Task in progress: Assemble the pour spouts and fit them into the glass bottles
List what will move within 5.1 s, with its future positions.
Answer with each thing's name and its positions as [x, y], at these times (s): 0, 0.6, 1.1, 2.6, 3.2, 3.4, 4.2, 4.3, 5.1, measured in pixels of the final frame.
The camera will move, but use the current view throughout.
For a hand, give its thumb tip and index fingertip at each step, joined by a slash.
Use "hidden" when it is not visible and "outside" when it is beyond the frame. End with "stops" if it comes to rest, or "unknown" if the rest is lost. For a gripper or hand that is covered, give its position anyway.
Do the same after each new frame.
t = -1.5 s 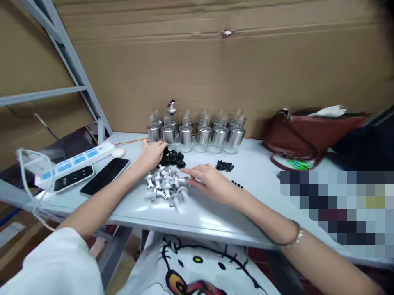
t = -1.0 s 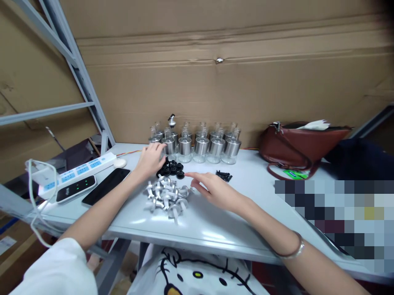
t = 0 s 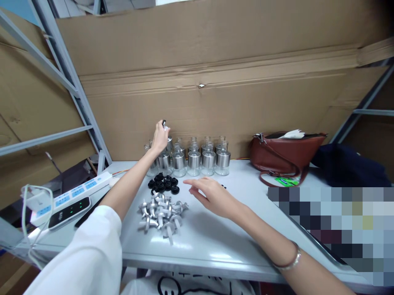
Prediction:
glass bottle with steel sleeve: [168, 148] [161, 145] hidden [192, 223] [193, 204] [193, 202] [200, 189] [200, 185] [190, 182]
silver metal pour spout: [165, 127] [152, 119] hidden [201, 162] [193, 164] [193, 158] [211, 164] [208, 160] [193, 160]
black spout flip lid: [164, 122] [150, 113] hidden [197, 155] [190, 158] [187, 150] [215, 160] [211, 157] [193, 158]
left hand: [168, 129]/[164, 121] [159, 117]/[153, 111] unknown
right hand: [191, 190]/[182, 184] [191, 189]/[184, 182] [195, 182]/[187, 177] [200, 250]/[182, 223] [186, 215]/[191, 205] [186, 215]/[192, 206] [191, 187]/[200, 188] [192, 186]/[201, 186] [188, 186]/[197, 169]

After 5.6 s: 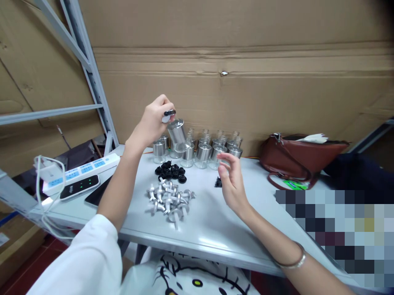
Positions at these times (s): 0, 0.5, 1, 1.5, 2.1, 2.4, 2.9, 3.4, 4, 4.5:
glass bottle with steel sleeve: [177, 135] [173, 140] [177, 151] stops
silver metal pour spout: [167, 118] [170, 124] [181, 139] [179, 140] [174, 157] [179, 158] [178, 156] [171, 149] [172, 153] [189, 168]
black spout flip lid: [170, 112] [173, 120] hidden hidden hidden hidden hidden hidden hidden [193, 164]
left hand: [173, 115]/[173, 120] [167, 124]/[172, 127] [176, 139]/[180, 142] [178, 140]/[180, 142] [163, 165]/[171, 162] [169, 164]/[175, 161] [168, 163]/[174, 159] [160, 159]/[165, 155] [162, 162]/[168, 158] [188, 174]/[183, 171]
right hand: [220, 165]/[220, 156] [217, 168]/[217, 158] [214, 169]/[213, 160] [212, 170]/[211, 161] [206, 174]/[204, 167] [204, 175]/[201, 171] stops

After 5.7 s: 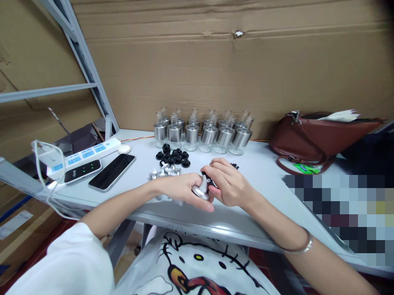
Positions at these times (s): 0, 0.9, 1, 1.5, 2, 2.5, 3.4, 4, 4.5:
silver metal pour spout: [201, 188] [195, 162] [196, 167] [194, 168] [195, 169] [198, 177] [199, 165] [198, 163] [200, 162]
black spout flip lid: [207, 178] [233, 157] [232, 160] [230, 164] [229, 165] hidden hidden hidden hidden
left hand: [217, 215]/[202, 206] [210, 172]/[193, 156] [211, 177]/[195, 162] [210, 181]/[196, 167] [208, 176]/[187, 177] [202, 193]/[190, 186] [210, 179]/[197, 165] [208, 175]/[190, 168] [200, 153]/[186, 173]
right hand: [210, 188]/[198, 176] [234, 150]/[233, 153] [235, 154]/[235, 157] [232, 158]/[231, 161] [233, 154]/[236, 161] [206, 166]/[195, 161] [207, 162]/[206, 163] stops

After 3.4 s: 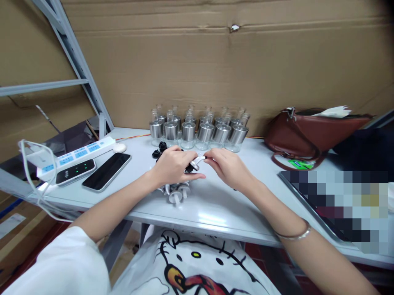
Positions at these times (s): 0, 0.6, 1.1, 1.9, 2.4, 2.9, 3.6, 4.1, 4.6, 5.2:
black ribbed stopper: [190, 168] [189, 165] [188, 161] [188, 162] [188, 163] [189, 163] [189, 165] [189, 162] [189, 161] [190, 159]
small black spout cap: hidden [205, 156] [204, 159] [198, 182] [198, 180] [200, 180] [229, 179] [228, 177] hidden hidden
left hand: [207, 177]/[194, 163] [205, 173]/[186, 167] [196, 151]/[183, 171] [202, 161]/[187, 165] [202, 162]/[188, 164] [202, 164]/[188, 165] [202, 165]/[189, 165] [201, 163]/[189, 165] [197, 160]/[186, 171] [201, 160]/[185, 171]
right hand: [204, 160]/[203, 160] [205, 160]/[204, 162] [204, 161]/[202, 161] [208, 165]/[207, 169] [202, 180]/[197, 183] unknown

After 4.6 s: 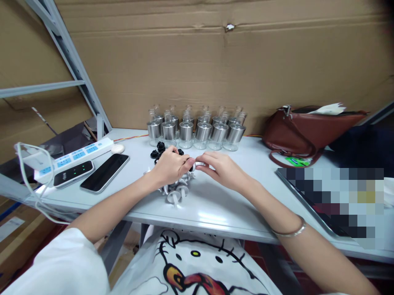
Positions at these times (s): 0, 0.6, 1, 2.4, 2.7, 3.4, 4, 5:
silver metal pour spout: [191, 163] [193, 159] [199, 163] [202, 153] [204, 153] [204, 152] [201, 154] [199, 152]
black ribbed stopper: [187, 160] [187, 158] [190, 162] [194, 152] [193, 152] [194, 151] [192, 151] [190, 149]
left hand: [195, 159]/[185, 171] [198, 159]/[183, 170] [199, 170]/[186, 171] [191, 154]/[193, 151] [190, 153]/[193, 151] [185, 152]/[186, 152] [182, 152]/[183, 154] [180, 149]/[182, 150]
right hand: [196, 167]/[195, 165] [197, 163]/[199, 162] [199, 160]/[205, 173] [203, 151]/[205, 160] [206, 149]/[204, 160] [206, 148]/[206, 159] [201, 156]/[204, 162] [202, 159]/[203, 162]

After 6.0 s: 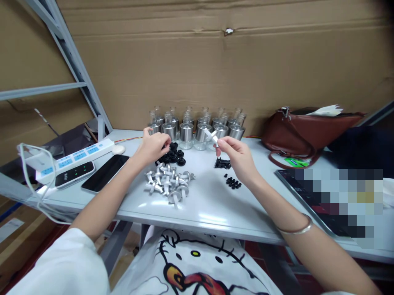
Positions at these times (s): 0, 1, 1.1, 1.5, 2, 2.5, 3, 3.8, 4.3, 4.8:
silver metal pour spout: [212, 138] [192, 178] [193, 185] [190, 188] [190, 188] [190, 188] [201, 172] [200, 161] stops
left hand: [167, 144]/[168, 146] [172, 153]/[171, 156] [172, 152]/[171, 156] [174, 155]/[176, 155] [172, 154]/[175, 155] [185, 163]/[187, 164] [196, 168]/[191, 168] [196, 167]/[195, 166] [197, 174]/[201, 165] [200, 178]/[204, 168]
right hand: [216, 140]/[218, 153] [197, 176]/[193, 177] [198, 183]/[195, 184] [198, 183]/[197, 180] [196, 203]/[191, 200] [195, 183]/[194, 183] [198, 176]/[202, 177] [199, 162]/[205, 166] [203, 158]/[204, 159] [203, 157]/[201, 160]

